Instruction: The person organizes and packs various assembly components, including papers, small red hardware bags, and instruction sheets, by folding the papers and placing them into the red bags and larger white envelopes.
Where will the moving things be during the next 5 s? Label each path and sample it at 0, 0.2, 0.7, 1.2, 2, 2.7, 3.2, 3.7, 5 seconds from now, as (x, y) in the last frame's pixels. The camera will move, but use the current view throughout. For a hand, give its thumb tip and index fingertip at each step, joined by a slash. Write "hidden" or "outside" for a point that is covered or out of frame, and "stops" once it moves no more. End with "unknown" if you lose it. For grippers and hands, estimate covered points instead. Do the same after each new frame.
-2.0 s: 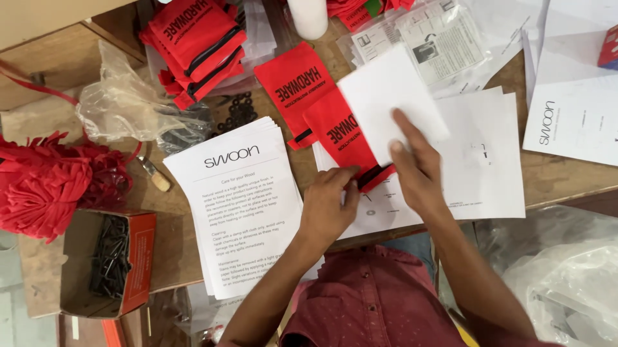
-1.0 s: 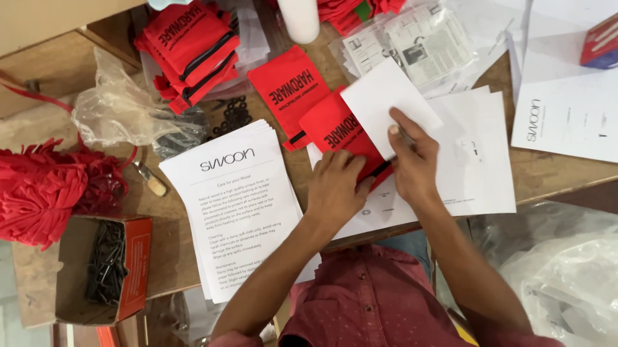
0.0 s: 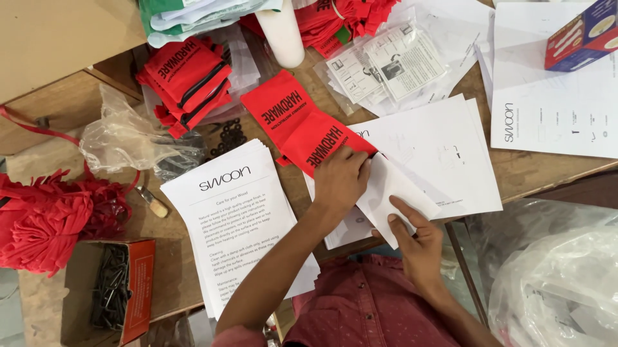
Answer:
red hardware zip bag: (325, 145) (330, 143) (339, 135) (347, 140) (337, 152) (234, 119) (195, 109) stops
folded white paper: (394, 198) (398, 202) (394, 197) (394, 193) (367, 199) hidden hidden hidden hidden
left hand: (368, 161)/(363, 160) (379, 164)/(378, 156) (344, 154)/(304, 139) (370, 172)/(316, 147) (354, 215)/(302, 173) (272, 227)/(240, 207) (305, 288)/(290, 245) (294, 291)/(294, 261) (275, 274)/(272, 258)
right hand: (391, 220)/(390, 201) (391, 220)/(389, 201) (395, 219)/(396, 196) (412, 214)/(423, 191) (378, 193)/(380, 188) (271, 136)/(272, 138) (331, 173)/(327, 162) (358, 247)/(351, 214) unknown

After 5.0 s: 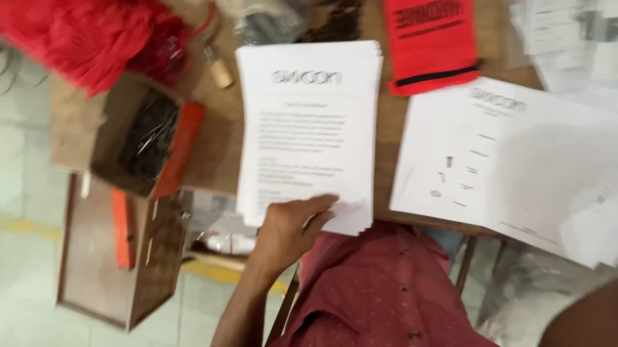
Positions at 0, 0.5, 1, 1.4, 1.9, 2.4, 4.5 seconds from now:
Swoon wood care sheet: (307, 135) (306, 127) (461, 152) (438, 240) (441, 233) (487, 156) hidden
Swoon assembly instruction sheet: (507, 169) (507, 169) (586, 175) (441, 175) (445, 171) (468, 146) (509, 131)
left hand: (330, 215)/(334, 198) (314, 205)/(316, 196) (405, 243)/(405, 243) (359, 223)/(375, 222) (373, 179)/(369, 163) (397, 153)/(381, 144) (417, 92)/(422, 74)

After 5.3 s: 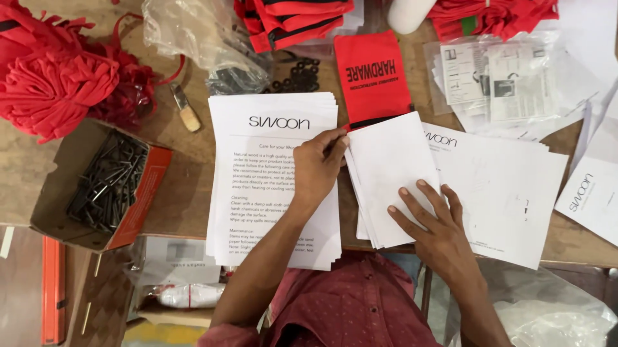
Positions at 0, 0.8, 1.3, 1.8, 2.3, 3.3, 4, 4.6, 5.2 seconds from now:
Swoon wood care sheet: (394, 178) (393, 181) (465, 184) (435, 171) (426, 189) (448, 189) (422, 165) (413, 164) (411, 166)
left hand: (346, 138)/(344, 130) (352, 144)/(349, 130) (416, 180)/(413, 152) (405, 173)/(390, 134) (388, 191)/(398, 150) (404, 188)/(440, 153) (424, 237)/(417, 215) (390, 224)/(408, 209) (412, 224)/(417, 209)
right hand: (425, 229)/(392, 208) (406, 248)/(394, 204) (444, 192)/(463, 177) (472, 183)/(485, 166) (422, 185)/(447, 158) (463, 242)/(475, 227) (454, 206)/(449, 174) (440, 207)/(425, 179) (443, 206)/(440, 172)

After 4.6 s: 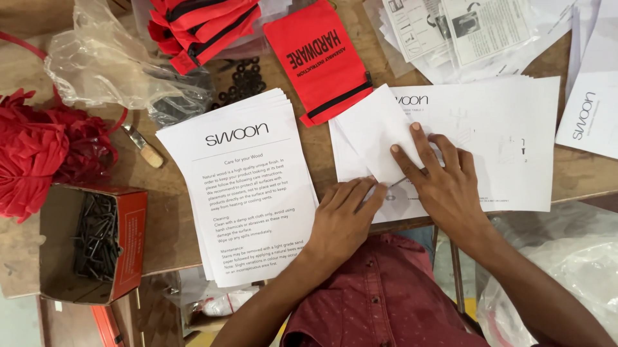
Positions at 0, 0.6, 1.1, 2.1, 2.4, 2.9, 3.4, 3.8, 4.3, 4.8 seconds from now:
red hardware zip bag: (318, 61) (318, 61) (318, 61) (318, 61) (312, 52) (370, 78) (349, 124) (370, 122) (353, 122) (351, 118)
Swoon wood care sheet: (379, 135) (377, 138) (386, 130) (414, 164) (461, 133) (432, 134) (399, 184) (417, 165) (476, 137) (433, 175)
left hand: (368, 205)/(382, 185) (389, 200)/(390, 184) (416, 176)/(442, 143) (404, 129)/(422, 118) (389, 87)/(387, 58) (411, 136)/(413, 110) (401, 154)/(400, 146) (358, 190)/(353, 181) (368, 161)/(363, 161) (381, 161)/(379, 150)
right hand: (421, 172)/(397, 147) (425, 169)/(410, 136) (457, 190)/(442, 159) (431, 158)/(437, 149) (482, 150)/(478, 149) (441, 153)/(441, 134) (411, 161)/(410, 145) (431, 135)/(428, 137) (473, 160)/(490, 146) (434, 200)/(448, 180)

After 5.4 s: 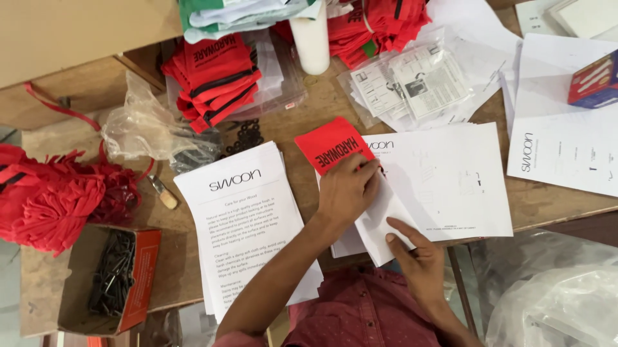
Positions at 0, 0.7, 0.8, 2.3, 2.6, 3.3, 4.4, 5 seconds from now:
red hardware zip bag: (336, 152) (358, 150) (362, 158) (275, 134) (219, 82) (214, 83) stops
red hardware zip bag: hidden hidden hidden hidden hidden hidden (297, 85) (349, 136)
Swoon wood care sheet: (384, 220) (397, 217) (403, 219) hidden hidden hidden hidden hidden
left hand: (375, 173)/(377, 163) (370, 173)/(354, 154) (385, 189)/(364, 164) (294, 207)/(259, 181) (293, 218)/(273, 195) (296, 220)/(288, 207) (295, 220)/(290, 210) (293, 229)/(287, 214)
right hand: (388, 238)/(390, 219) (402, 230)/(407, 211) (407, 223)/(414, 204) (307, 157)/(304, 127) (241, 89)/(244, 62) (280, 69)/(262, 53) (289, 73)/(280, 69) (382, 121)/(380, 109)

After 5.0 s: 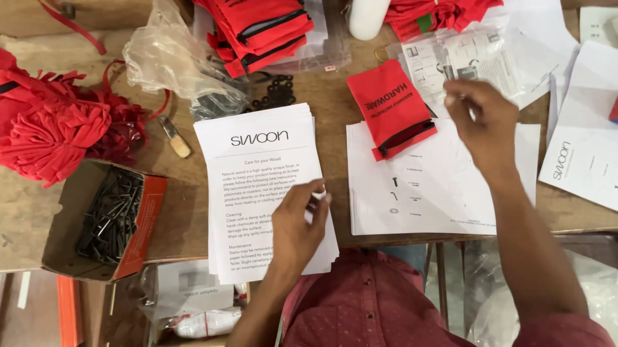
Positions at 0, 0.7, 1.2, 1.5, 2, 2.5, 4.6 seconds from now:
Swoon wood care sheet: (264, 193) (257, 187) (255, 185) (261, 184) (263, 191) (261, 187) (272, 154)
Swoon assembly instruction sheet: (442, 178) (442, 178) (442, 178) (442, 178) (442, 178) (443, 177) (359, 161)
left hand: (328, 199)/(323, 182) (315, 253)/(321, 241) (330, 239)/(329, 229) (341, 234)/(341, 224) (349, 233)/(347, 220) (348, 235)/(347, 224) (328, 237)/(333, 220)
right hand: (448, 99)/(450, 85) (435, 235)/(428, 210) (441, 224)/(439, 214) (458, 220)/(472, 202) (523, 190)/(550, 183) (536, 188)/(550, 183) unknown

